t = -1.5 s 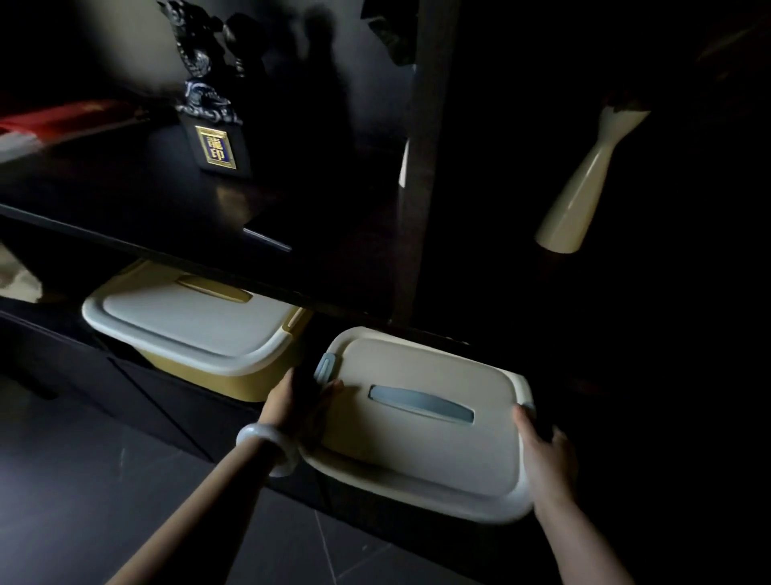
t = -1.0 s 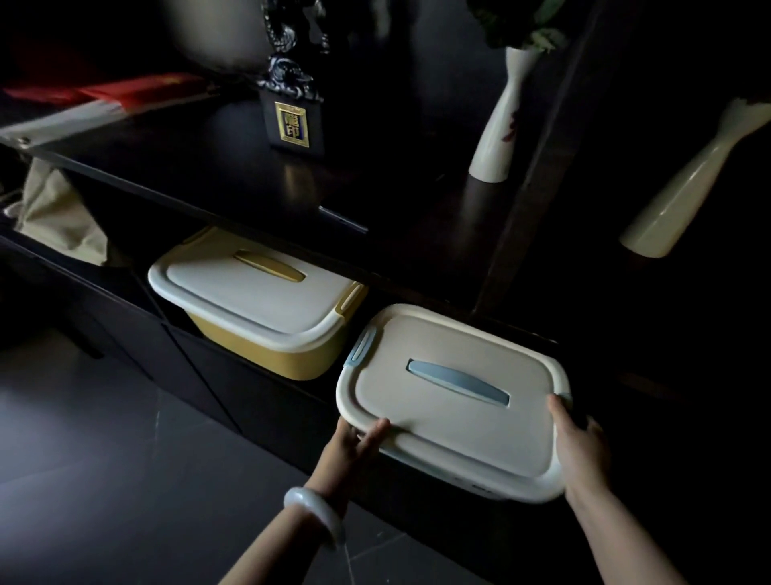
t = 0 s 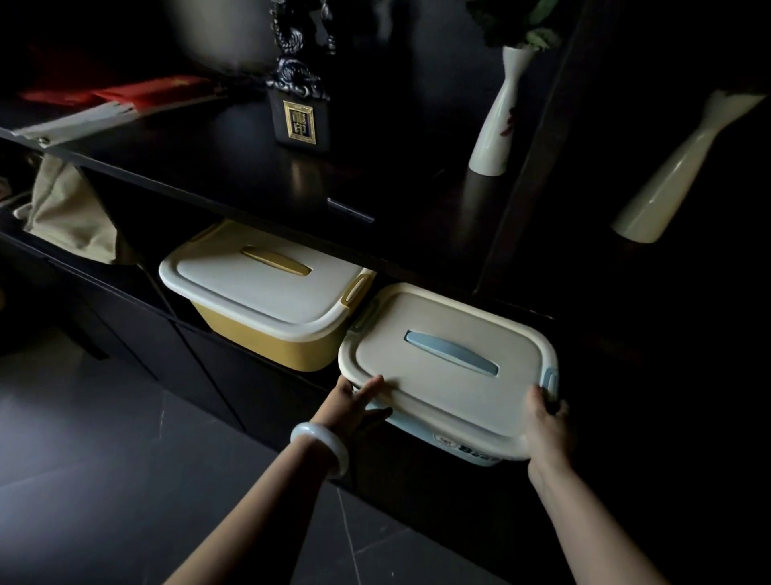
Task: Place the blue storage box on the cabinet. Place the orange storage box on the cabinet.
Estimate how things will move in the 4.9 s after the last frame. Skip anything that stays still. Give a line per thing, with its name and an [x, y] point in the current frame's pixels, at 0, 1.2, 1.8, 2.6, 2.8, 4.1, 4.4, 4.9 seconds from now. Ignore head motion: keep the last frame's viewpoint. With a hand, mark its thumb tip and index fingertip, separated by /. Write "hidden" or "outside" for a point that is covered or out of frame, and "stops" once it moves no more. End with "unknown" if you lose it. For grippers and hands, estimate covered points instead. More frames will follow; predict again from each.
left hand: [381, 377]/[378, 371] [382, 377]/[380, 379] [611, 574]/[591, 518] unknown
right hand: [536, 385]/[547, 398] [530, 386]/[549, 398] [681, 578]/[676, 527] unknown

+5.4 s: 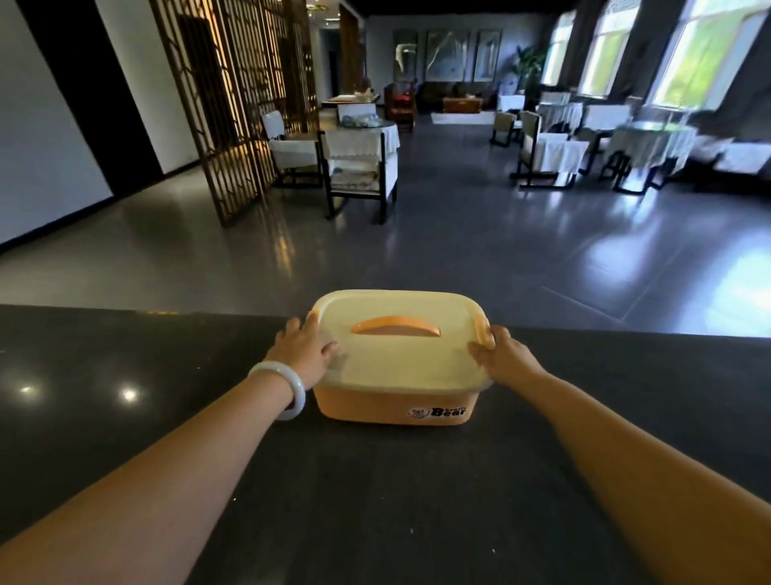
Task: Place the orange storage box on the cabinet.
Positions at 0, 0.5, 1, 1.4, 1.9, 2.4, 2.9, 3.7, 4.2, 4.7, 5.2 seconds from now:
orange storage box: [399, 353] [400, 357] [429, 443] outside outside hidden hidden hidden hidden hidden hidden
left hand: [336, 341]/[319, 315] [321, 320]/[309, 312] [328, 395]/[315, 378] [384, 507]/[362, 459] outside unknown
right hand: [469, 341]/[491, 330] [474, 323]/[490, 324] [529, 412]/[545, 407] outside unknown

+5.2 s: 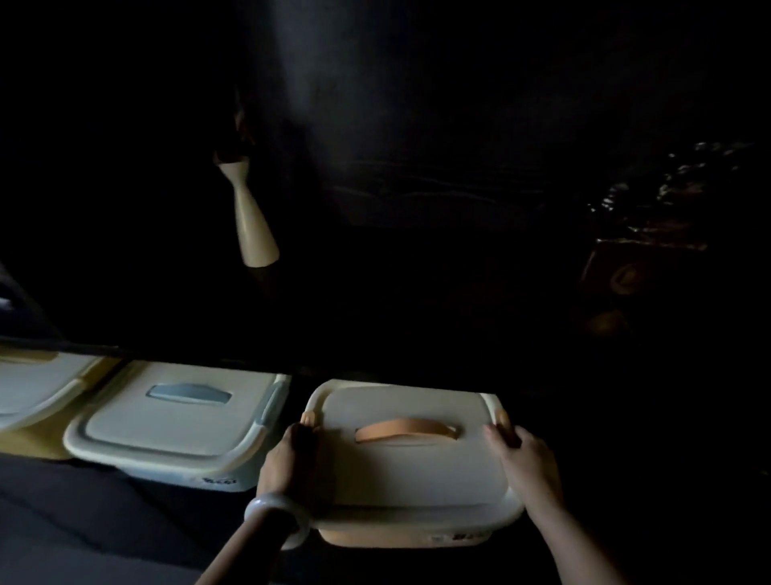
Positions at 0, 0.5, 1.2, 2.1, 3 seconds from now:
orange storage box: [410, 461] [405, 453] [383, 438] [380, 436] [376, 437]
left hand: [315, 433]/[311, 444] [322, 437]/[312, 437] [347, 479]/[311, 449] [345, 471]/[302, 444] [345, 474]/[300, 457]
right hand: [487, 425]/[498, 438] [487, 425]/[506, 431] [464, 417]/[489, 415] [461, 420]/[487, 417] [459, 421]/[486, 419]

